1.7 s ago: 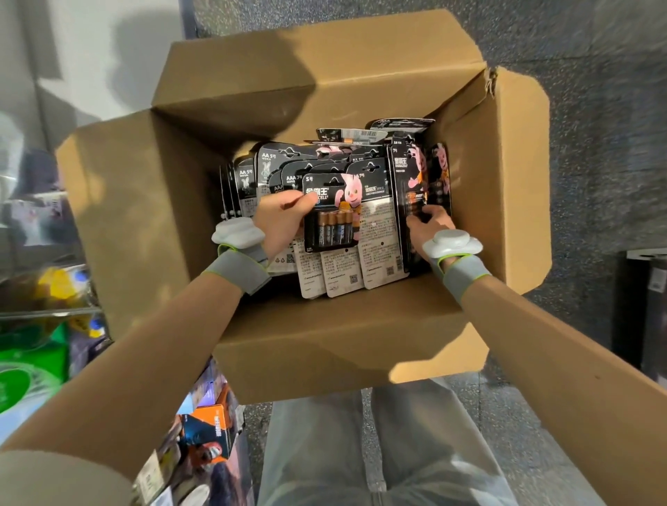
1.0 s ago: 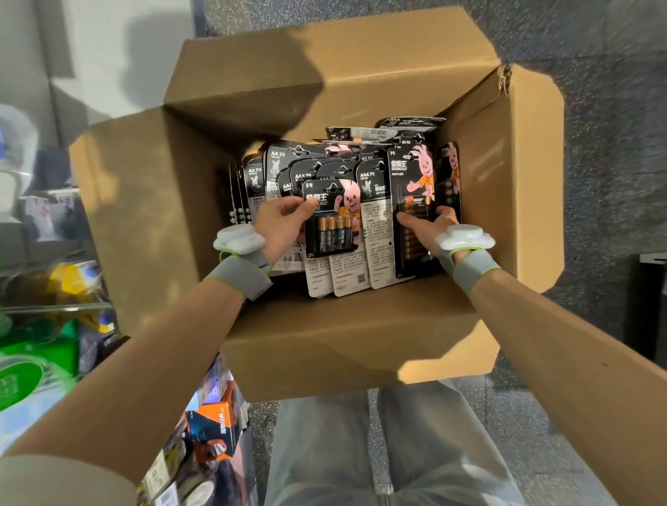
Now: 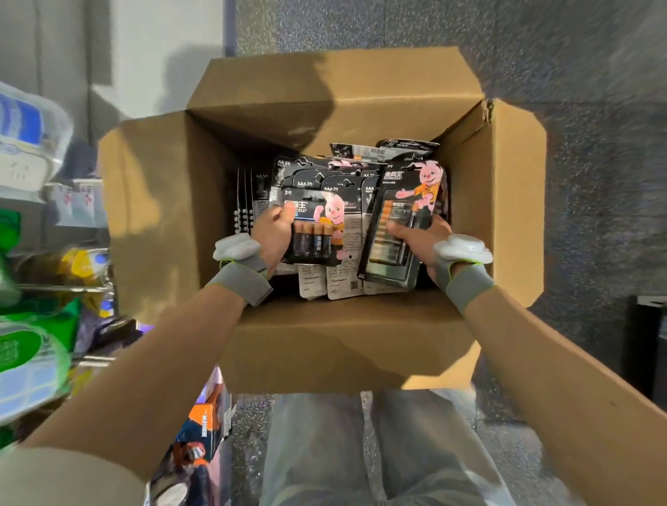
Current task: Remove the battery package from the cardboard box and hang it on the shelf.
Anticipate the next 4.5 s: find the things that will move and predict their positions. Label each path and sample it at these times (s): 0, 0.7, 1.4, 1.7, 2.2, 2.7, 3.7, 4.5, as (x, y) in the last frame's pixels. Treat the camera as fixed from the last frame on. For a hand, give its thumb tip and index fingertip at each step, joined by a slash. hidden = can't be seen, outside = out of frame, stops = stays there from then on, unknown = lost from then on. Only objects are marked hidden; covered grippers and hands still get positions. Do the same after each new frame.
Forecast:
small four-battery Duracell pack: (312, 226) (148, 264) hidden hidden hidden hidden hidden hidden
tall black Duracell battery pack: (401, 224) (261, 209) hidden hidden hidden hidden hidden hidden
left hand: (289, 201)/(297, 226) (175, 229)/(176, 205) unknown
right hand: (388, 219)/(435, 213) (240, 206)/(265, 178) unknown

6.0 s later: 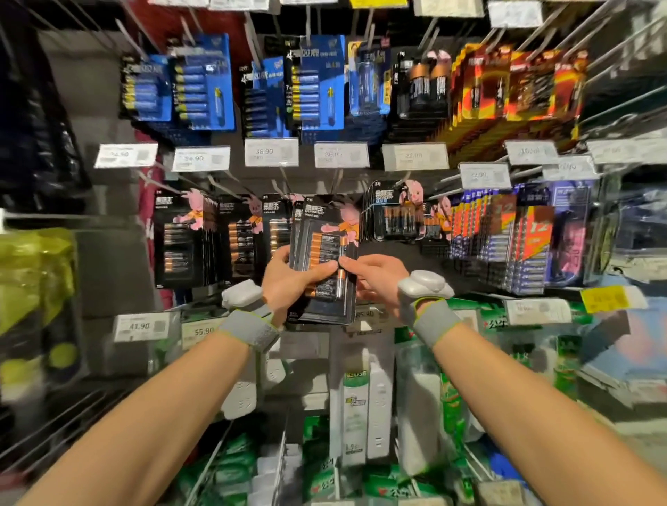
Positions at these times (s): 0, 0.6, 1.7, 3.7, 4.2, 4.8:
tall black Duracell battery pack: (327, 261) (302, 293) (342, 240) (338, 238) (336, 241) (330, 222)
tall black Duracell battery pack: (304, 261) (261, 291) (281, 251) (276, 248) (274, 248) (292, 258)
left hand: (337, 266)/(309, 252) (282, 288)/(272, 285) (285, 252)/(276, 240) (279, 250)/(273, 248) (277, 244)/(264, 242) (291, 255)/(285, 246)
right hand: (338, 259)/(346, 266) (304, 282)/(317, 291) (349, 248)/(356, 248) (340, 246)/(358, 250) (339, 240)/(359, 254) (321, 256)/(320, 261)

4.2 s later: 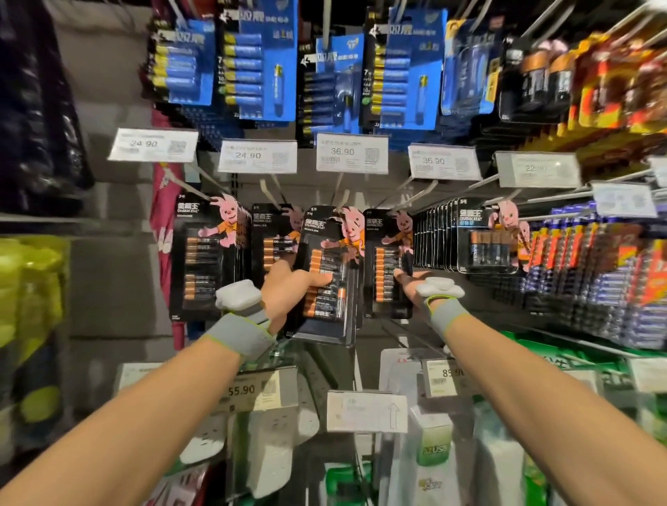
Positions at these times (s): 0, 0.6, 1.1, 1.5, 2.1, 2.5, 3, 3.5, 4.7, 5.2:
tall black Duracell battery pack: (389, 265) (417, 250) hidden hidden hidden hidden hidden hidden hidden hidden
tall black Duracell battery pack: (327, 275) (369, 296) (458, 312) (467, 289) (451, 270) (430, 264) (399, 265) (388, 264) (406, 291) hidden
left hand: (338, 273)/(309, 265) (361, 290)/(348, 276) (429, 302)/(402, 292) (425, 290)/(394, 303) (417, 278)/(402, 281) (406, 268)/(384, 275) (368, 266)/(363, 282) (358, 265)/(363, 275) outside outside
right hand: (395, 265)/(412, 281) (404, 293)/(399, 300) (448, 329)/(450, 324) (451, 306)/(459, 302) (440, 289)/(445, 287) (425, 281)/(432, 284) (397, 274)/(420, 278) (393, 278)/(398, 283) outside unknown

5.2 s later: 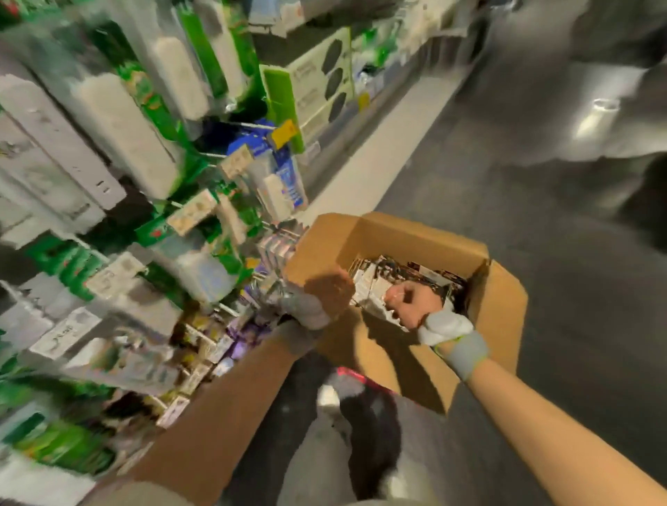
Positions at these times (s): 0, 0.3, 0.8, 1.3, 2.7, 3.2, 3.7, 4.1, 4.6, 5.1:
stack of Duracell AAA battery packs: hidden hidden (382, 294) (382, 294) (383, 285) (386, 288) (405, 286) (415, 294) (414, 296) (410, 297)
left hand: (345, 281)/(350, 281) (374, 295)/(373, 294) (371, 293)/(367, 291) (376, 295)/(372, 288) (383, 292)/(381, 285) (386, 287)/(386, 285) (392, 263)/(408, 282) (401, 272)/(411, 293) (407, 285)/(409, 294) (402, 287)/(401, 292)
right hand: (388, 300)/(385, 300) (423, 317)/(419, 313) (419, 315)/(419, 313) (418, 311)/(418, 313) (403, 297)/(400, 298) (391, 299)/(401, 293) (393, 291)/(411, 291) (403, 300)/(419, 302) (407, 292)/(403, 299) (406, 299)/(412, 303)

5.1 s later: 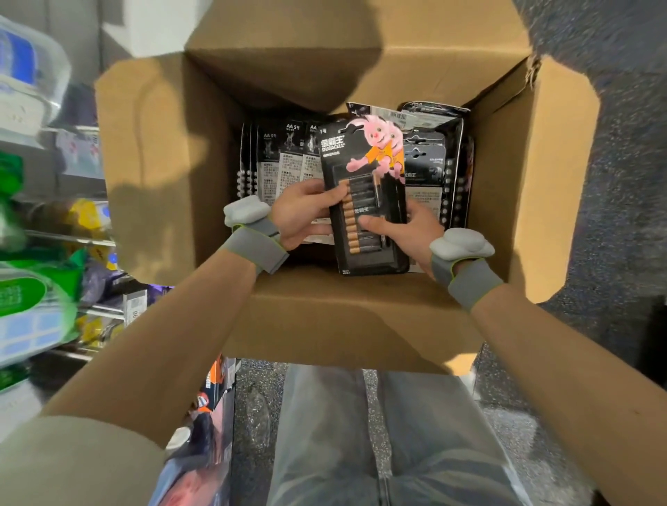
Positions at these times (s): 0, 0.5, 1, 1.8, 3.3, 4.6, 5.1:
stack of Duracell AAA battery packs: (365, 196) (390, 198) (381, 193) (201, 213) hidden hidden hidden
Duracell AA battery pack: (316, 175) (326, 178) (324, 185) outside hidden hidden hidden
left hand: (344, 188)/(347, 190) (322, 201)/(299, 188) (317, 208)/(312, 195) (102, 299)/(131, 274) unknown
right hand: (359, 216)/(372, 207) (375, 204)/(403, 196) (366, 200)/(400, 189) (175, 258)/(214, 201) unknown

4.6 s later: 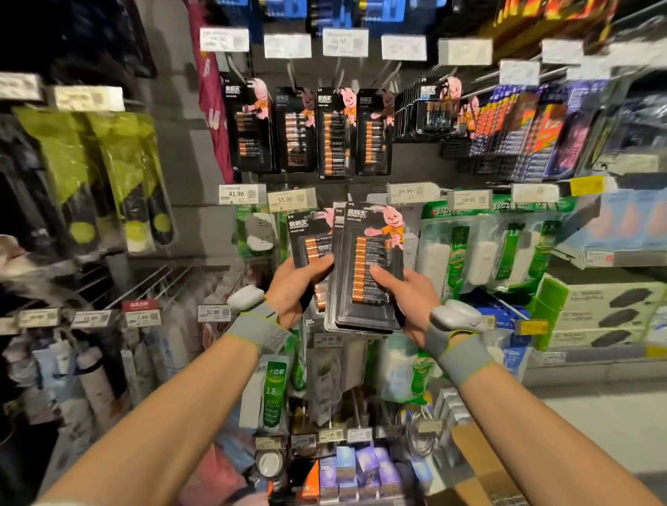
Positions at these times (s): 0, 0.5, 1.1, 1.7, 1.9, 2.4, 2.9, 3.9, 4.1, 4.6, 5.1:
stack of Duracell AAA battery packs: (369, 268) (378, 259) (377, 198) (360, 161) (371, 158) (422, 168) (440, 166) (394, 124) (385, 126) (374, 133) (376, 133)
Duracell AA battery pack: (316, 266) (332, 262) (326, 199) (312, 178) (320, 168) (370, 164) (385, 163) (340, 141) (334, 142) (328, 143) (327, 140)
left hand: (332, 265)/(328, 255) (353, 257)/(348, 245) (361, 188)/(332, 186) (315, 153)/(309, 157) (322, 145)/(317, 146) (379, 136)/(366, 148) (389, 137)/(380, 143) (338, 121)/(330, 126) (333, 124)/(330, 129) (329, 124)/(323, 134) (331, 112)/(306, 131)
right hand: (369, 267)/(369, 268) (376, 256)/(381, 251) (377, 200)/(383, 193) (360, 164)/(368, 164) (376, 152)/(378, 152) (433, 159)/(428, 173) (449, 159)/(446, 169) (400, 115)/(401, 126) (391, 117)/(402, 124) (379, 132)/(391, 139) (387, 135)/(396, 139)

